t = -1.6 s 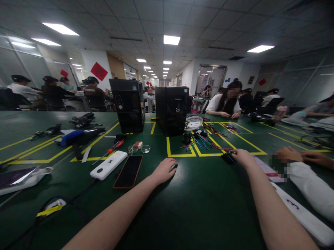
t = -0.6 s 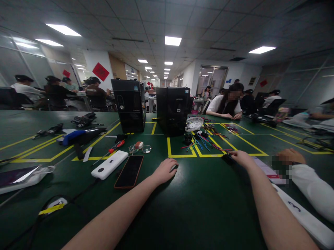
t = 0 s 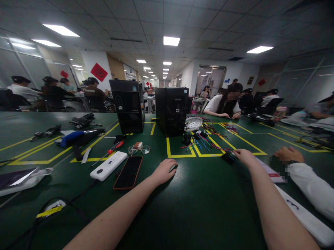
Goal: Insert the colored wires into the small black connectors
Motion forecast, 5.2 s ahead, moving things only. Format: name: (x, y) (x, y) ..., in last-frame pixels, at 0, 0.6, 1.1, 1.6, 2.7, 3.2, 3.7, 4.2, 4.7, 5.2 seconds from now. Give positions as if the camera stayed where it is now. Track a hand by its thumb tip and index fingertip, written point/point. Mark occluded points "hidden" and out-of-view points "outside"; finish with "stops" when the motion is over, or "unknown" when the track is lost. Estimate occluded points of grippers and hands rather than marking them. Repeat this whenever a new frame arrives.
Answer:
black connectors with colored wires: (228, 158) (228, 158) (228, 156) (193, 162) (172, 168) (173, 165) (175, 167) (174, 166) (174, 166) (177, 167)
left hand: (176, 170)/(179, 166) (176, 170)/(179, 166) (176, 170)/(178, 166) (175, 165)/(177, 163) (170, 159)/(171, 163) (175, 168)/(176, 158) (176, 170)/(176, 156) (176, 169)/(175, 162) stops
right hand: (233, 152)/(232, 154) (234, 156)/(232, 156) (236, 160)/(232, 161) (197, 161)/(199, 164) (175, 173)/(172, 169) (179, 168)/(175, 163) (180, 163)/(178, 163) (176, 163)/(175, 162) (178, 169)/(177, 169) (183, 162)/(181, 164)

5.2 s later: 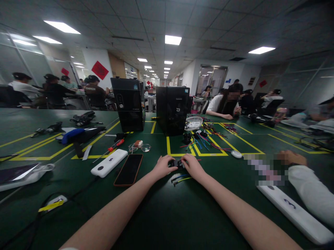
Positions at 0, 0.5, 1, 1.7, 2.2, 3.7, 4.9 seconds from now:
black connectors with colored wires: (177, 165) (174, 166) (175, 165) (182, 166) (213, 157) (228, 160) (227, 160)
left hand: (177, 168)/(176, 161) (176, 167)/(176, 162) (176, 168)/(176, 158) (177, 170)/(179, 154) (176, 170)/(179, 158) (177, 170)/(180, 163) (176, 170)/(180, 166)
right hand: (182, 161)/(181, 163) (178, 179)/(176, 178) (177, 179)/(174, 178) (181, 168)/(183, 163) (209, 158)/(210, 155) (229, 155)/(226, 154) (233, 155)/(231, 154)

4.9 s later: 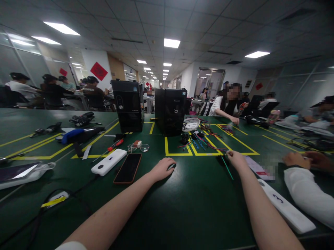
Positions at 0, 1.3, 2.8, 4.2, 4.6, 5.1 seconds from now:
black connectors with colored wires: (223, 159) (223, 159) (176, 169) (176, 167) (175, 165) (174, 164)
left hand: (174, 169)/(177, 164) (174, 169)/(177, 166) (180, 176)/(179, 167) (174, 161)/(177, 163) (177, 170)/(179, 161) (175, 167)/(175, 161)
right hand: (228, 155)/(227, 154) (227, 156)/(226, 154) (183, 171)/(177, 170) (180, 168)/(176, 166) (178, 168)/(175, 165) (178, 162)/(175, 162)

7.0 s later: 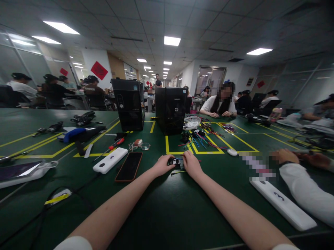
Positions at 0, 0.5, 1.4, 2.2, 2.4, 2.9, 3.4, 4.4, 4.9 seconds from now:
black connectors with colored wires: (176, 164) (174, 164) (175, 165) (177, 166) (178, 167) (176, 166) (174, 162) (225, 157) (224, 156)
right hand: (184, 156)/(182, 157) (177, 164)/(174, 162) (179, 160)/(178, 161) (182, 179)/(177, 171) (189, 174)/(183, 171) (180, 179)/(178, 175) (180, 169)/(178, 169) (229, 148)/(229, 150) (225, 152)/(225, 152)

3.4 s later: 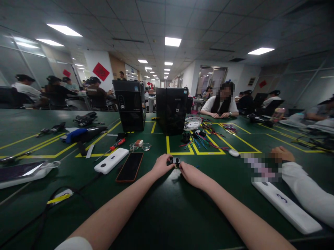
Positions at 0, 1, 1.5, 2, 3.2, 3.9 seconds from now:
black connectors with colored wires: (175, 163) (227, 158) (225, 157) (225, 157) (227, 157) (228, 158)
left hand: (174, 165)/(173, 158) (175, 167)/(178, 158) (175, 168)/(178, 164) stops
right hand: (181, 170)/(179, 169) (230, 149)/(231, 150) (227, 153)/(226, 153) (227, 153)/(226, 152) (232, 152)/(231, 151) (232, 153)/(230, 153)

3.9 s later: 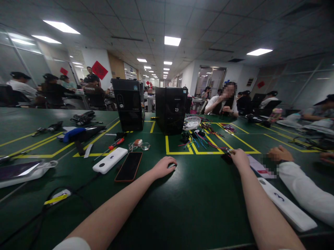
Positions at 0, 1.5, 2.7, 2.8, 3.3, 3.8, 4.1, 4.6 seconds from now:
right hand: (231, 153)/(229, 152) (237, 149)/(237, 147) (235, 156)/(229, 154) (235, 156)/(229, 154) (229, 152)/(229, 152) (229, 156)/(227, 155) (227, 154)/(225, 154) (227, 154)/(224, 154)

